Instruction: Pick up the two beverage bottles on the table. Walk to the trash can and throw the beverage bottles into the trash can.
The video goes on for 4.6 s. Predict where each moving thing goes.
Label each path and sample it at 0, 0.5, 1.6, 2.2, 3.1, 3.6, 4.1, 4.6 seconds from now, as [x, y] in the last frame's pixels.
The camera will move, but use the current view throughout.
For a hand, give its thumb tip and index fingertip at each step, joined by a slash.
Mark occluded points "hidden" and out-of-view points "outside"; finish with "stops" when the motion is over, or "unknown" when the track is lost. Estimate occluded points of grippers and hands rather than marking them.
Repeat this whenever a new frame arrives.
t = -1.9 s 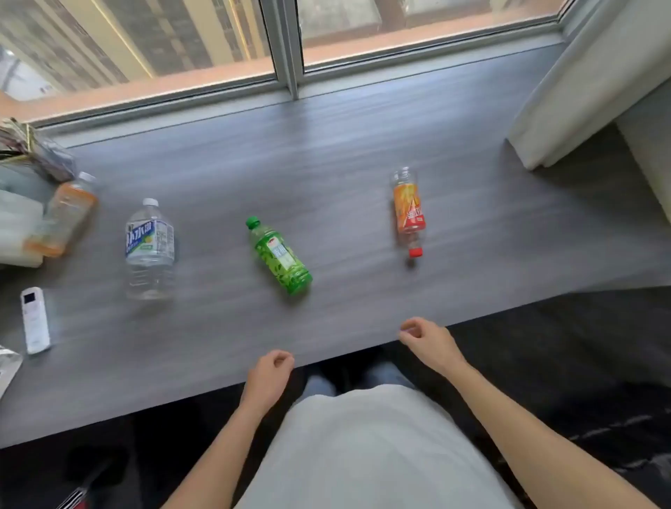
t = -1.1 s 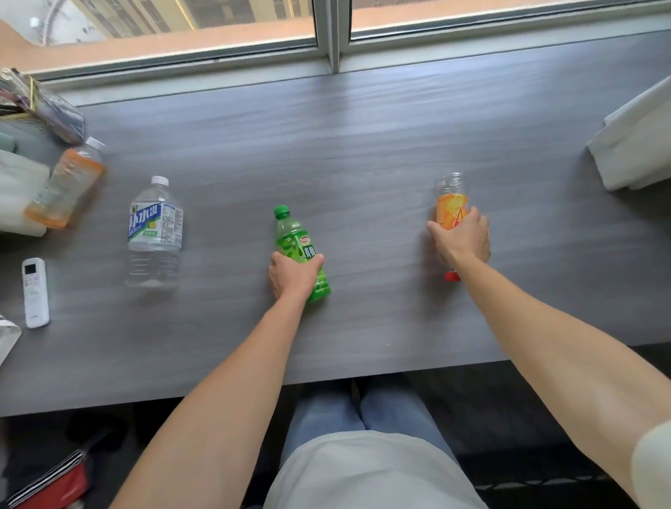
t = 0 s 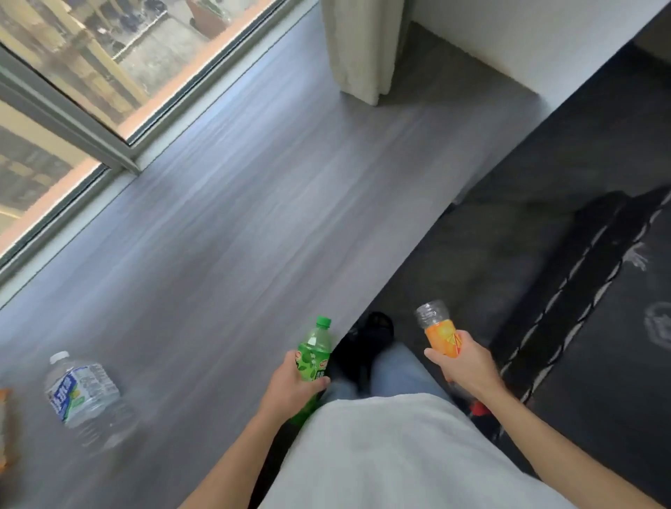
green plastic bottle: [310, 369] [440, 309] [595, 167] [629, 110] outside outside outside outside
red-capped bottle with orange-red label: [449, 354] [557, 451] outside outside outside outside outside outside
left hand: [329, 381]/[308, 364] [450, 329]/[436, 304] [611, 177]/[588, 165] [648, 121]/[616, 111] outside outside outside outside
right hand: [426, 350]/[446, 344] [530, 439]/[544, 447] outside outside outside outside outside outside

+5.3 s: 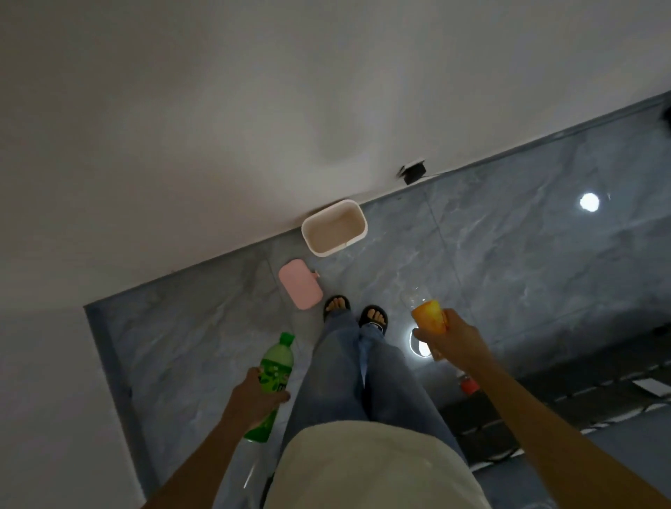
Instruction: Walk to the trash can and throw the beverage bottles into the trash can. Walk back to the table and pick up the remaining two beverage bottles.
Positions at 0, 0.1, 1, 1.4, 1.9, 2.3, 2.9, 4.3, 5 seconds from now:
green plastic bottle: [270, 388] [277, 366] [312, 251] [315, 247] [329, 226] [337, 228] [329, 229] [329, 229] hidden
red-capped bottle with orange-red label: [438, 334] [423, 317] [333, 233] [339, 237] [337, 237] [337, 237] [337, 237] [337, 237] hidden
left hand: [291, 397]/[266, 377] [297, 372]/[273, 355] [322, 252]/[310, 248] [324, 249]/[314, 245] [336, 236]/[322, 220] [338, 236]/[332, 220] [329, 240]/[330, 238] outside outside
right hand: [412, 329]/[431, 318] [399, 313]/[417, 301] [330, 241]/[323, 227] [338, 245]/[328, 232] [343, 246]/[341, 243] [349, 250]/[344, 244] [353, 256]/[347, 246] [370, 345]/[378, 348] [222, 455]/[237, 456]

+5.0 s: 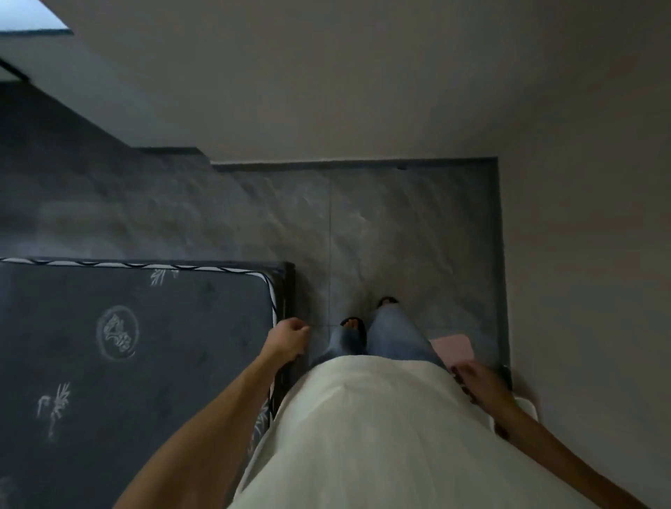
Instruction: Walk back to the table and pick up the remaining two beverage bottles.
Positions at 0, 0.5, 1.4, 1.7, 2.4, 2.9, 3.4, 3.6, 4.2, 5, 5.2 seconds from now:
left hand: [305, 333]/[308, 338] [295, 265]/[299, 268] [141, 193]/[148, 193] [85, 170]/[95, 173] [16, 230]/[29, 231] outside outside outside outside outside outside
right hand: [461, 376]/[457, 389] [441, 230]/[444, 241] [243, 105]/[247, 114] [187, 82]/[194, 92] outside outside outside outside outside outside outside

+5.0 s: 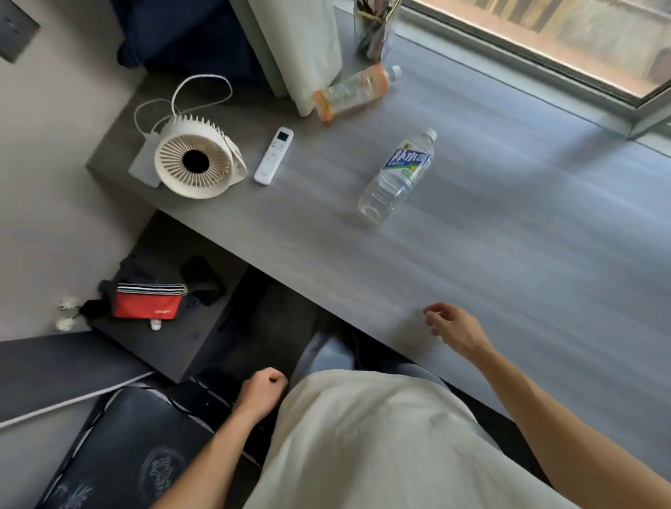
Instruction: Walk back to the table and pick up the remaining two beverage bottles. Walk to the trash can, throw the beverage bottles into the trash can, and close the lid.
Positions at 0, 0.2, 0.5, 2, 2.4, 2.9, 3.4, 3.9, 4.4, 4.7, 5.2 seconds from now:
large clear bottle with blue label: [398, 176] [398, 176] [398, 176] [428, 302] [438, 383] outside outside outside outside outside outside
white-capped bottle with orange label: [354, 92] [354, 92] [354, 92] [325, 263] [321, 282] [427, 373] [485, 474] [528, 468] outside outside outside
left hand: [284, 381]/[289, 385] [288, 312]/[292, 315] [319, 170]/[322, 167] [336, 279]/[318, 262] [325, 299]/[316, 279] [413, 390]/[420, 363] [477, 497]/[484, 463] [520, 487]/[526, 465] outside outside outside
right hand: [430, 317]/[424, 318] [420, 281]/[416, 279] [396, 177]/[429, 186] [412, 301]/[446, 274] [420, 376]/[460, 371] outside outside outside outside outside outside

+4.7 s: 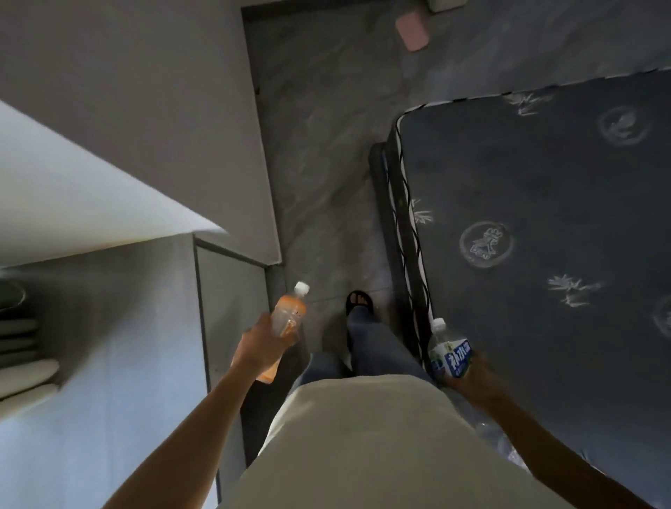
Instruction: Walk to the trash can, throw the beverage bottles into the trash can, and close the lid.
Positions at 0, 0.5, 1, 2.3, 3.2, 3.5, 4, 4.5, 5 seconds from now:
large clear bottle with blue label: [458, 373] [409, 206] [428, 184] [445, 9] outside outside outside outside outside
white-capped bottle with orange label: [281, 332] [253, 298] [276, 128] outside outside outside outside outside outside
left hand: [297, 331]/[278, 325] [271, 292]/[250, 294] [292, 123]/[272, 131] outside outside outside outside outside outside
right hand: [437, 383]/[462, 362] [391, 215]/[413, 192] [410, 190]/[436, 178] [423, 1]/[451, 17] outside outside outside outside outside

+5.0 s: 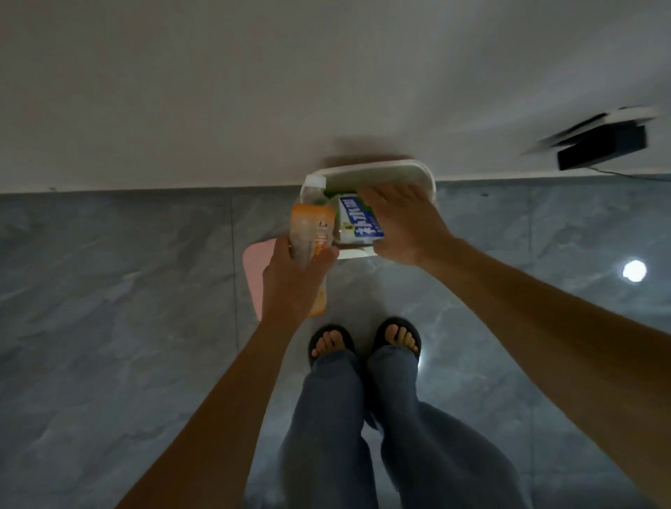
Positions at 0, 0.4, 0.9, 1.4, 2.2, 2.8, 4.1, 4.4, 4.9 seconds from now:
large clear bottle with blue label: [372, 217] [370, 214] [365, 217] [367, 220] hidden hidden [364, 206] stops
white-capped bottle with orange label: [311, 247] [329, 222] [327, 220] [341, 215] [374, 204] [376, 221] [372, 227] stops
pink trash can lid: [264, 278] [264, 278] [264, 278] [264, 278] [264, 278] [264, 278] [272, 281] [269, 292] [242, 309]
left hand: [333, 246]/[306, 239] [347, 225]/[321, 215] [347, 222]/[320, 212] [360, 224]/[328, 202] [377, 228]/[370, 191] [377, 240]/[374, 203] [300, 298]/[299, 303] [285, 322]/[288, 323] [240, 355]/[245, 346]
right hand: [374, 245]/[364, 189] [359, 236]/[352, 184] [354, 237]/[354, 194] [354, 236]/[364, 186] [400, 259]/[388, 246] [403, 263]/[390, 246] [300, 284]/[296, 281] [306, 301]/[300, 301] [276, 332]/[272, 323]

